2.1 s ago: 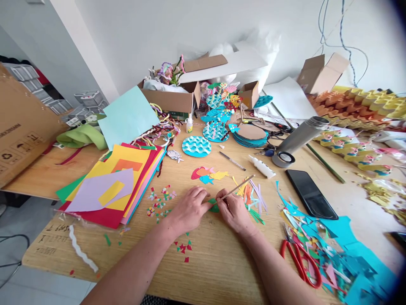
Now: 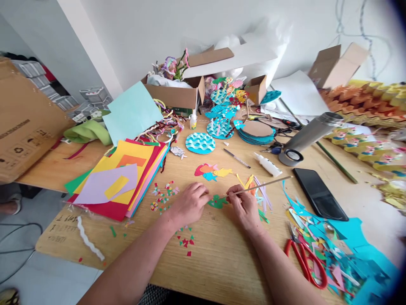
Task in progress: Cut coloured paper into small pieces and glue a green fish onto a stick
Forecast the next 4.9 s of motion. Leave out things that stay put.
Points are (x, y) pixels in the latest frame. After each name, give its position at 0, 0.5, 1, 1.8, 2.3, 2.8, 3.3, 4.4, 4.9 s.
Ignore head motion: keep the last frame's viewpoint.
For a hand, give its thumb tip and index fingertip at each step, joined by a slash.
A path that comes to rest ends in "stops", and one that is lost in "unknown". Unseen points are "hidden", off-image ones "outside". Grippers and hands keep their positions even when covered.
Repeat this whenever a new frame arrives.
thin wooden stick: (258, 186) (252, 199) (273, 259) (228, 225) (256, 221) (237, 211) (246, 214) (255, 233) (233, 220)
left hand: (205, 201)/(215, 199) (198, 186)/(199, 185) (198, 185)/(196, 186) (194, 183)/(193, 185) (193, 182)/(193, 185) (190, 179)/(191, 183) stops
right hand: (230, 192)/(227, 198) (219, 205)/(216, 212) (226, 234)/(221, 232) (231, 212)/(223, 205) (234, 201)/(227, 187) (208, 218)/(208, 230) (220, 221)/(219, 233) (217, 234)/(213, 241) (203, 221)/(201, 222)

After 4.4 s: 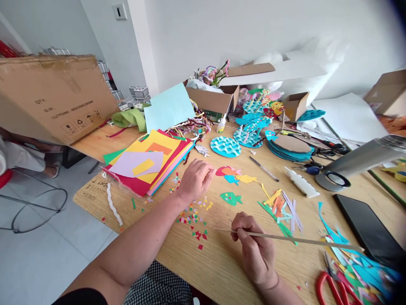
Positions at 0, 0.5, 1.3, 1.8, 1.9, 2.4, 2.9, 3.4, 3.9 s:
thin wooden stick: (285, 238) (259, 221) (236, 205) (232, 210) (232, 210) (255, 216) (248, 213) (245, 204) (244, 205)
right hand: (238, 230)/(232, 236) (223, 214)/(220, 216) (211, 212)/(211, 220) (208, 217)/(207, 223) (208, 217)/(207, 224) (223, 213)/(218, 217) (221, 212)/(217, 223) (220, 204)/(216, 210) (218, 204)/(214, 209)

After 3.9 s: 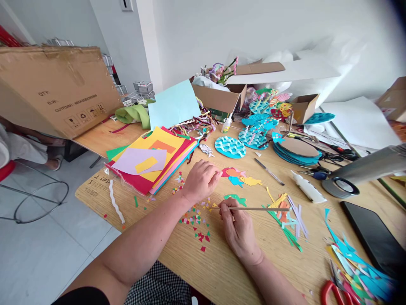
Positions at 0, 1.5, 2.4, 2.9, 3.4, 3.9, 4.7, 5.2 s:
thin wooden stick: (251, 208) (273, 203) (282, 199) (281, 199) stops
left hand: (221, 173)/(220, 176) (221, 173)/(220, 177) (218, 201)/(235, 206) stops
right hand: (223, 206)/(218, 211) (242, 200)/(235, 207) (256, 197)/(250, 204) stops

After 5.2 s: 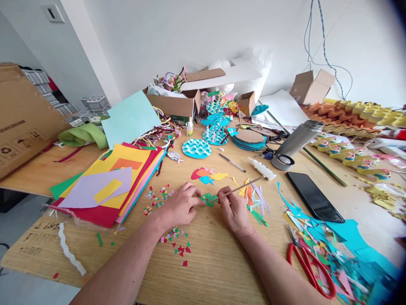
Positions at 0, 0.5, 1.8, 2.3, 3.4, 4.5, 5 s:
thin wooden stick: (239, 188) (244, 189) (214, 191) (266, 191) (221, 201) (216, 199) (222, 192)
left hand: (192, 207)/(207, 206) (192, 206)/(207, 205) (172, 180)/(182, 170) (170, 179)/(179, 167) (175, 174)/(179, 167) (184, 180)/(189, 176) (184, 180)/(190, 176)
right hand: (221, 193)/(219, 201) (223, 192)/(220, 200) (196, 199)/(196, 207) (237, 182)/(232, 184) (197, 207)/(195, 222) (194, 204)/(192, 215) (199, 196)/(197, 207)

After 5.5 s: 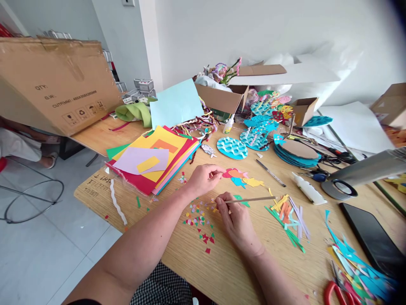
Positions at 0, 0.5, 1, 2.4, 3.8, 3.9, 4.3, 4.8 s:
thin wooden stick: (244, 200) (243, 200) (242, 199) (278, 191) (275, 191) stops
left hand: (220, 175)/(228, 173) (221, 175)/(228, 174) (220, 175)/(227, 174) (221, 199)/(240, 204) stops
right hand: (219, 200)/(215, 207) (216, 200)/(213, 207) (217, 199)/(215, 208) (259, 189)/(253, 196) stops

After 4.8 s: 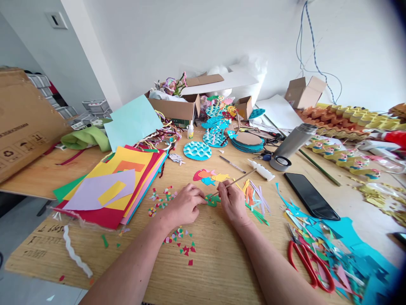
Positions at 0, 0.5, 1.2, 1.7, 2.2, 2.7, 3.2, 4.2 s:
thin wooden stick: (233, 182) (249, 182) (220, 199) (218, 207) (215, 211) (217, 211) (222, 205) (236, 194)
right hand: (220, 184)/(218, 191) (239, 179)/(231, 187) (222, 199)/(209, 197) (221, 203)/(208, 203) (216, 206)/(212, 214) (219, 206)/(211, 211) (222, 203)/(216, 209) (231, 193)/(223, 197)

